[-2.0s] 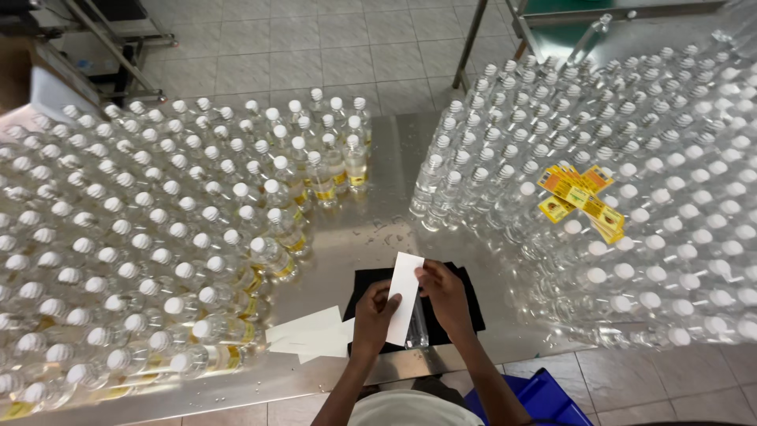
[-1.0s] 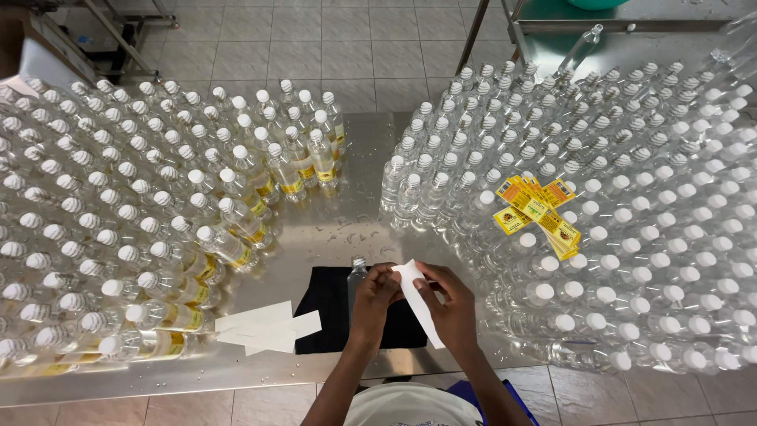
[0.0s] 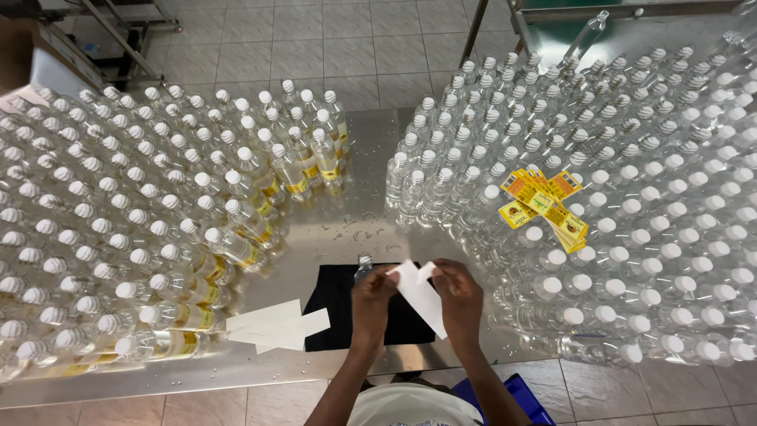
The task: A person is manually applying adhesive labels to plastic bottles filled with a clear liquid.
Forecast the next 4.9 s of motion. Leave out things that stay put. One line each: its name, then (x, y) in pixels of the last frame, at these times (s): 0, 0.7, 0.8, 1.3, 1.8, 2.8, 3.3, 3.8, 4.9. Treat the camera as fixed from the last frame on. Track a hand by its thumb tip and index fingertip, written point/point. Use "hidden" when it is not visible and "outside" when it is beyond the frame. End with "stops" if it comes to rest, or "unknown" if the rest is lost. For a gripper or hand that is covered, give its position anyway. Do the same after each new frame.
yellow adhesive label: (422, 298) (338, 300) (329, 290) (325, 305) (324, 267) (353, 299) (369, 317) stops
white backing paper strip: hidden hidden hidden (328, 286) (288, 294) (262, 312) stops
left hand: (399, 272)/(402, 267) (344, 274)/(336, 255) (327, 275)/(321, 264) (315, 277)/(328, 282) (246, 298)/(259, 296) (340, 300)/(341, 300) (358, 319)/(352, 323) (360, 320)/(355, 326) (367, 325)/(355, 324)
right hand: (434, 270)/(432, 262) (363, 278)/(360, 278) (363, 275)/(360, 273) (337, 286)/(334, 280) (369, 263)/(366, 258) (422, 288)/(412, 272) (384, 319)/(390, 317) (392, 334)/(396, 315) (372, 332)/(405, 312)

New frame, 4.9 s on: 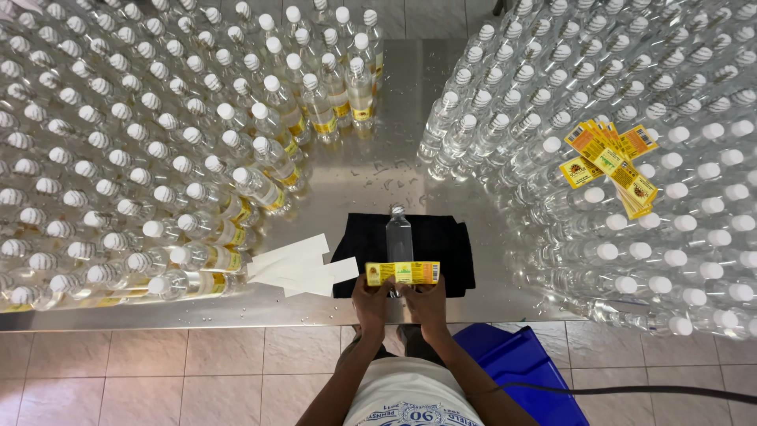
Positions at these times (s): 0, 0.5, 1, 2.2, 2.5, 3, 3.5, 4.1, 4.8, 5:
clear plastic bottle with white cap: (399, 251) (366, 238) (310, 264) hidden hidden (304, 124) stops
clear plastic bottle with white cap: hidden hidden hidden hidden hidden hidden hidden (454, 144) (421, 235) (414, 251)
yellow adhesive label: (402, 273) (394, 264) (336, 269) hidden hidden (312, 138) stops
yellow adhesive label: hidden hidden hidden hidden (622, 175) (606, 167) (579, 170) (378, 273) (356, 269) (367, 270)
left hand: (394, 277)/(380, 274) (388, 275)/(377, 261) (348, 283)/(333, 244) (326, 270)/(320, 254) (393, 255)/(389, 238) (454, 270)/(456, 256) (483, 256)/(486, 245) (368, 267)/(355, 249) (343, 254)/(352, 249) (354, 250)/(358, 242)
right hand: (397, 283)/(429, 265) (381, 282)/(408, 247) (338, 291)/(336, 254) (354, 185)/(369, 159) (548, 190)/(546, 176) (602, 179)/(603, 169) (594, 193)/(593, 192) (433, 156)/(469, 139) (410, 222)/(429, 242) (400, 243)/(422, 251)

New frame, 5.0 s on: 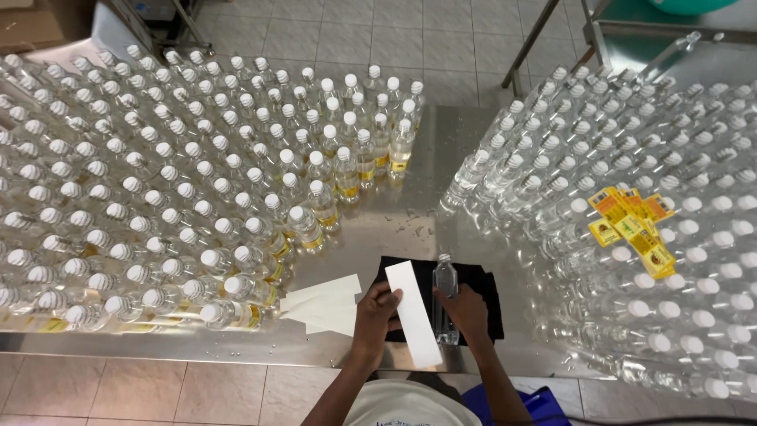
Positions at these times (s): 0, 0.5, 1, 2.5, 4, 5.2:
yellow adhesive label: (414, 314) (415, 313) (447, 292) (521, 300) (441, 317) (405, 302)
white backing paper strip: hidden hidden hidden hidden (422, 305) (322, 295)
left hand: (399, 293)/(401, 286) (420, 298)/(415, 289) (432, 289)/(426, 279) (506, 293)/(510, 285) (420, 288)/(432, 290) (402, 288)/(406, 294)
right hand: (433, 290)/(452, 300) (431, 273)/(438, 255) (448, 300)/(457, 279) (529, 291)/(520, 290) (438, 302)/(430, 294) (447, 329)/(429, 324)

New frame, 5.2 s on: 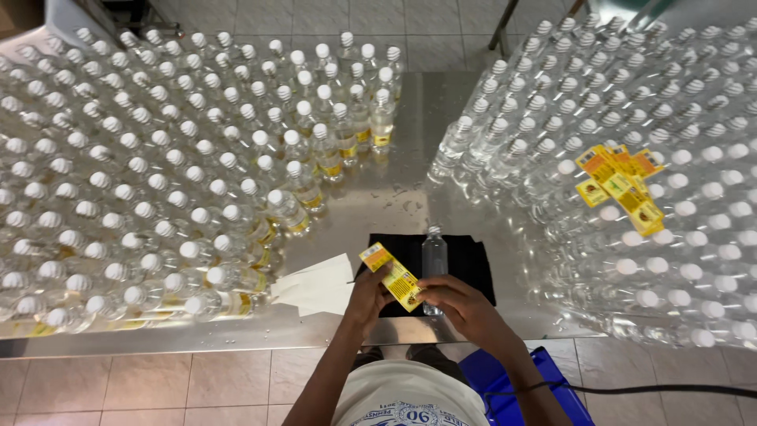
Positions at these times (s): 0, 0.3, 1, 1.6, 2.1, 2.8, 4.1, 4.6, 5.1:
clear plastic bottle with white cap: (434, 269) (434, 269) (434, 269) (434, 269) (434, 269) (434, 269) (374, 258) (359, 279) (346, 193)
yellow adhesive label: (393, 276) (436, 273) (456, 287) (433, 284) (437, 290) (434, 291) (408, 269) (369, 293) (346, 206)
left hand: (391, 262)/(396, 268) (423, 265)/(423, 271) (440, 291)/(414, 249) (426, 289)/(424, 296) (427, 292)/(422, 302) (426, 292)/(421, 305) (426, 280)/(411, 254) (384, 296)/(375, 263) (323, 302)/(310, 284)
right hand: (436, 299)/(417, 296) (503, 275)/(500, 252) (471, 278)/(470, 273) (452, 292)/(454, 289) (449, 289)/(451, 293) (449, 291)/(453, 292) (413, 305)/(437, 282) (366, 304)/(368, 264) (338, 210)/(353, 193)

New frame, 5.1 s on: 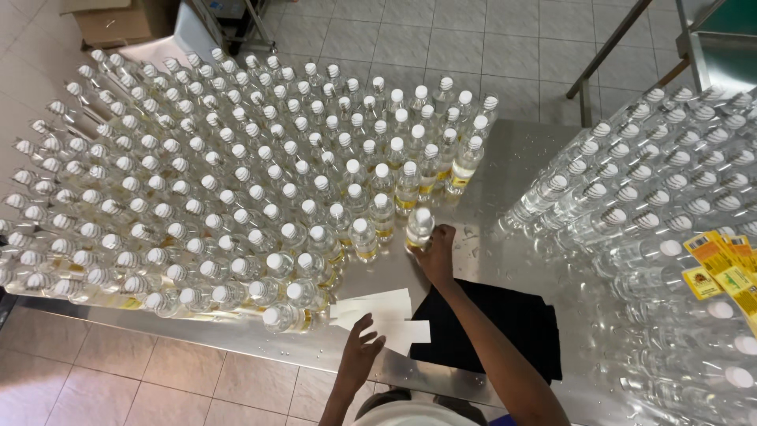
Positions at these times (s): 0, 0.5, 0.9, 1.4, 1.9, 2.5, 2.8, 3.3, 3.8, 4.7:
clear plastic bottle with white cap: (419, 230) hidden hidden hidden hidden hidden hidden hidden hidden (408, 212)
clear plastic bottle with white cap: hidden hidden hidden (669, 374) (523, 329) (506, 323) (512, 327) stops
yellow adhesive label: (416, 243) hidden hidden hidden hidden hidden hidden hidden hidden (407, 223)
yellow adhesive label: hidden hidden outside outside outside (755, 281) outside outside (577, 324) (527, 356)
left hand: (382, 337)/(370, 315) (415, 330)/(413, 311) (521, 332)/(517, 316) (594, 388)/(579, 343) (533, 328)/(495, 309) (515, 315)/(471, 295) (490, 325)/(474, 313) (462, 345)/(469, 335) (494, 309)/(506, 299) (481, 329)/(485, 326)
right hand: (408, 245)/(426, 231) (494, 273)/(500, 255) (708, 371)/(712, 360) (655, 357)/(661, 353) (712, 295)/(721, 278) (716, 299)/(738, 276) (724, 294)/(745, 276) outside (573, 330)/(545, 325) (490, 351)/(503, 321)

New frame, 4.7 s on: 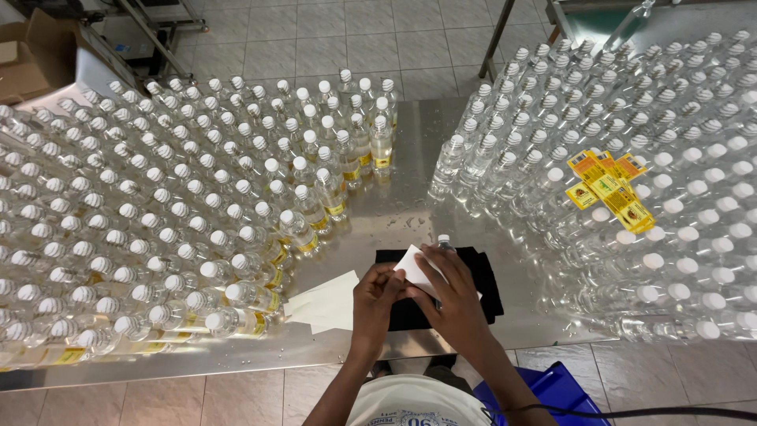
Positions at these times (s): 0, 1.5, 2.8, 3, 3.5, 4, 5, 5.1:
yellow adhesive label: (421, 271) (421, 266) (501, 271) (481, 278) (473, 234) (414, 274) (449, 289) (448, 290)
white backing paper strip: hidden hidden (467, 265) (441, 267) (324, 295) stops
left hand: (401, 273)/(405, 270) (388, 264)/(392, 257) (463, 255)/(470, 259) (426, 264)/(435, 260) (292, 307)/(292, 307) (402, 274)/(408, 275) (437, 296)/(424, 295) (437, 296)/(424, 295)
right hand: (412, 290)/(415, 259) (462, 300)/(455, 308) (483, 265)/(471, 261) (476, 266)/(467, 260) (489, 245)/(480, 238) (456, 308)/(437, 302) (463, 297)/(464, 302) (461, 297)/(462, 301)

